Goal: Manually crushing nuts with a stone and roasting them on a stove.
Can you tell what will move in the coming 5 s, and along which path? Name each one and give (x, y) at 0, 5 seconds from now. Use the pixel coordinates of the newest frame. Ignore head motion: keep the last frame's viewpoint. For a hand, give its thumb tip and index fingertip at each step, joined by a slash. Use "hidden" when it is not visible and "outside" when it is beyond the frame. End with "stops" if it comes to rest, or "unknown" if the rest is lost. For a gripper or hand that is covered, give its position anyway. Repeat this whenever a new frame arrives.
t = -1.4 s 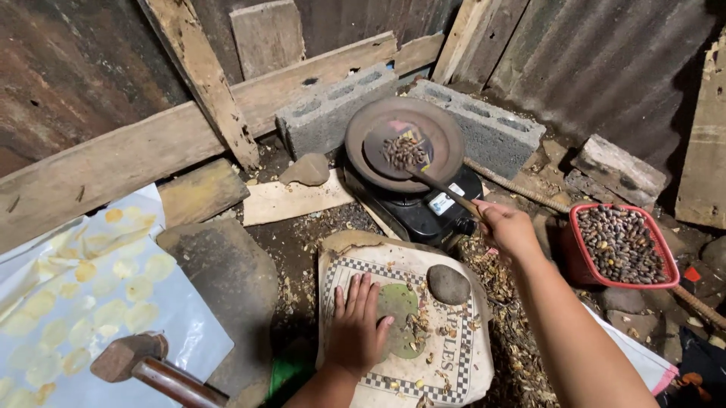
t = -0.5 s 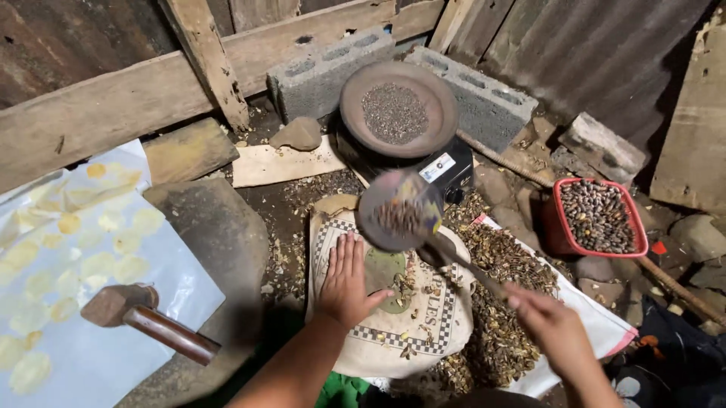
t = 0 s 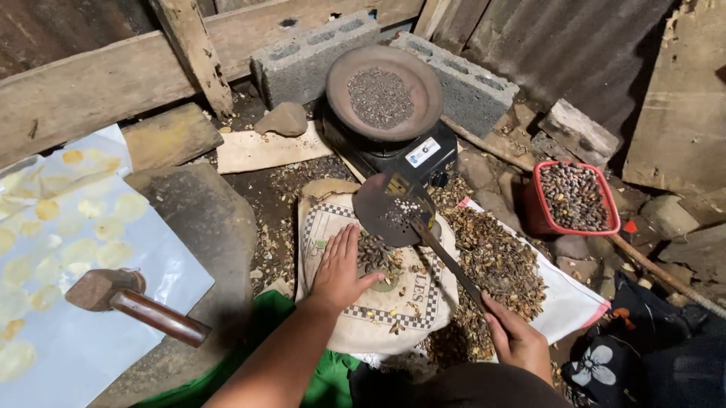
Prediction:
perforated metal ladle: (416, 224) (521, 133)
right hand: (486, 319)/(488, 297) (546, 189)/(547, 196)

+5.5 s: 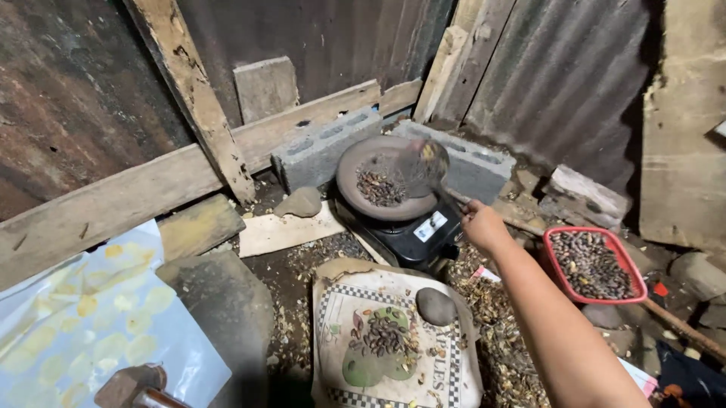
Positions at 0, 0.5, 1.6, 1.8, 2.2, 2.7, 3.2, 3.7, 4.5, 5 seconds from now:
perforated metal ladle: (434, 181) (403, 168) (397, 196) stops
smooth round crushing stone: (436, 306) (436, 306) (436, 306) (431, 319) (403, 321) (403, 320) (402, 310) (400, 313) (381, 307) (396, 306)
scoop of brown unshelled nuts: (381, 187) (362, 187) stops
right hand: (465, 216)/(466, 206) (440, 234)/(440, 221) (446, 333)/(446, 318) (437, 330)/(444, 313) (410, 339)/(410, 312) (411, 333)/(410, 307) (409, 324)/(411, 300) (407, 333)/(407, 308) (396, 324)/(387, 300) (405, 320)/(408, 294)

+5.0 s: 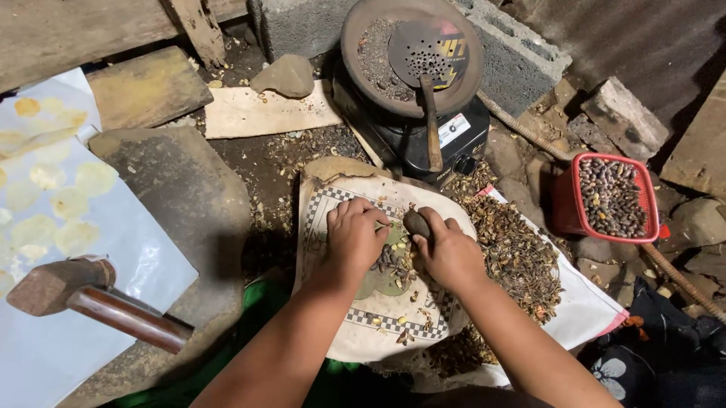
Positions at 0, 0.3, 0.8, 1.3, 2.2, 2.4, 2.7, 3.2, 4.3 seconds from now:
smooth round crushing stone: (417, 224) (391, 229) (394, 210) (381, 217) (376, 200) (374, 195) (386, 201) (411, 212) (387, 211)
left hand: (386, 231)/(385, 222) (372, 226)/(373, 210) (371, 219)/(368, 208) (363, 221)/(363, 208) (333, 220)/(342, 208) (328, 227)/(338, 218) (351, 267)/(349, 256) (379, 210)/(384, 183) (365, 210)/(370, 189)
right hand: (415, 237)/(423, 209) (405, 241)/(393, 213) (408, 243)/(397, 203) (394, 232)/(383, 203) (381, 216)/(372, 190) (381, 216)/(377, 184) (390, 220)/(391, 192) (410, 224)/(423, 198) (398, 226)/(391, 200)

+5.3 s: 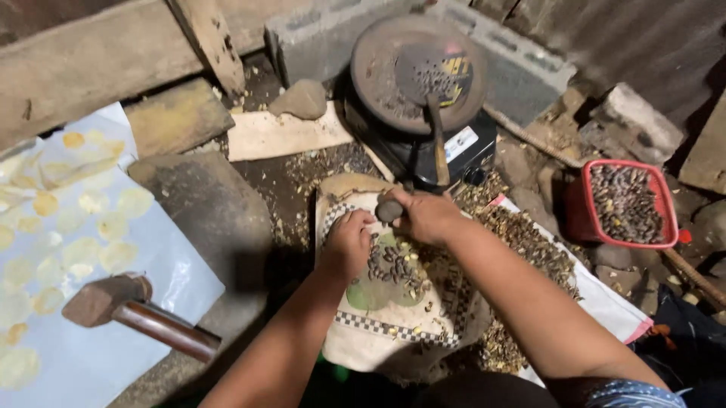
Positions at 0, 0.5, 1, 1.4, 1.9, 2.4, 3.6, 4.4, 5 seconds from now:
smooth round crushing stone: (390, 211) (444, 243) (463, 252) stops
handful of pale shelled kernels: hidden hidden (406, 250) (406, 250) (406, 250) hidden (304, 347) outside (237, 339)
left hand: (365, 231)/(369, 221) (393, 326)/(391, 319) (397, 327)/(390, 324) (396, 327)/(391, 325) (395, 325)/(390, 323) (398, 323)/(392, 321) (307, 316)/(317, 315) (169, 398)/(181, 405) (227, 299)/(243, 301)
right hand: (392, 227)/(388, 198) (442, 259)/(438, 226) (421, 270)/(411, 258) (440, 247)/(435, 235) (418, 252)/(416, 247) (407, 242)/(407, 236) (433, 261)/(431, 260) (416, 240)/(416, 238) (233, 356)/(205, 330)

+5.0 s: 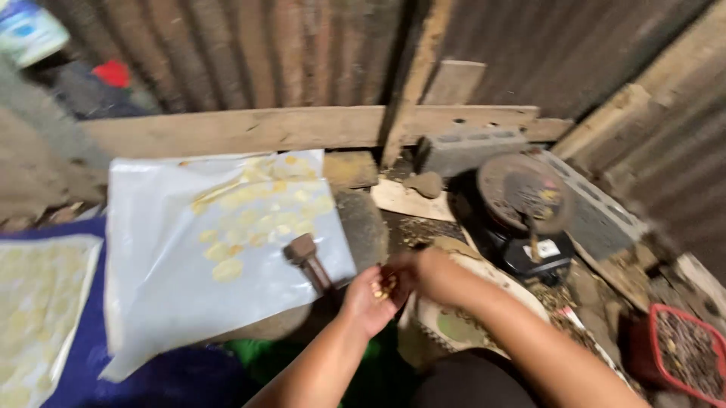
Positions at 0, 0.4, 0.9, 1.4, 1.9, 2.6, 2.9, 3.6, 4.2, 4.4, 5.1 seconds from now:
heavy metal hammer: (309, 262) (309, 262) (339, 262) (351, 240) (351, 216) (350, 250) (356, 211) (331, 216) (361, 190) (336, 225) (339, 210)
handful of pale shelled kernels: (381, 289) (274, 218) (265, 199) (264, 214) (262, 229) stops
left hand: (377, 266)/(389, 270) (285, 204)/(289, 208) (277, 195)/(277, 201) (288, 227)/(290, 221) (307, 218)/(309, 215) (290, 221)/(294, 216) (317, 219)/(320, 206) (273, 227)/(269, 223) (321, 228)/(322, 227) (290, 225)/(290, 213) (281, 238)/(290, 228)
right hand: (408, 277)/(394, 260) (351, 252)/(367, 244) (330, 270)/(354, 263) (341, 250)/(360, 241) (347, 222)/(363, 223) (343, 259)/(362, 248) (351, 222)/(369, 221) (328, 224)/(347, 220) (347, 208)/(365, 207) (336, 234)/(354, 228) (333, 222)/(352, 216)

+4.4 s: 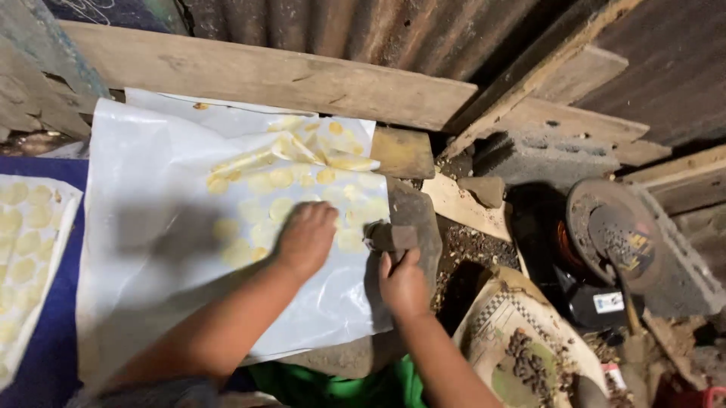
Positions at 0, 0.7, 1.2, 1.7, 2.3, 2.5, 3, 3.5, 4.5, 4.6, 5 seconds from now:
heavy metal hammer: (395, 245) (404, 228) (386, 270) (389, 269) (395, 260) (446, 251) (409, 253) (385, 272) (356, 288) (370, 270) (349, 287)
left hand: (336, 235)/(339, 219) (324, 252)/(337, 242) (334, 256)/(338, 233) (308, 255)/(311, 242) (343, 269)/(342, 261) (357, 270)/(359, 266) (284, 265)/(294, 253) (307, 277)/(321, 262) (285, 276)/(286, 269) (306, 281)/(311, 275) (296, 281)/(295, 266)
right hand: (392, 256)/(414, 250) (392, 241)/(415, 235) (384, 282)/(408, 276) (376, 281)/(400, 279) (389, 272)/(409, 267) (427, 275)/(442, 264) (391, 273)/(411, 271) (380, 284)/(407, 273) (355, 295)/(380, 285) (364, 292)/(387, 286) (348, 304)/(370, 298)

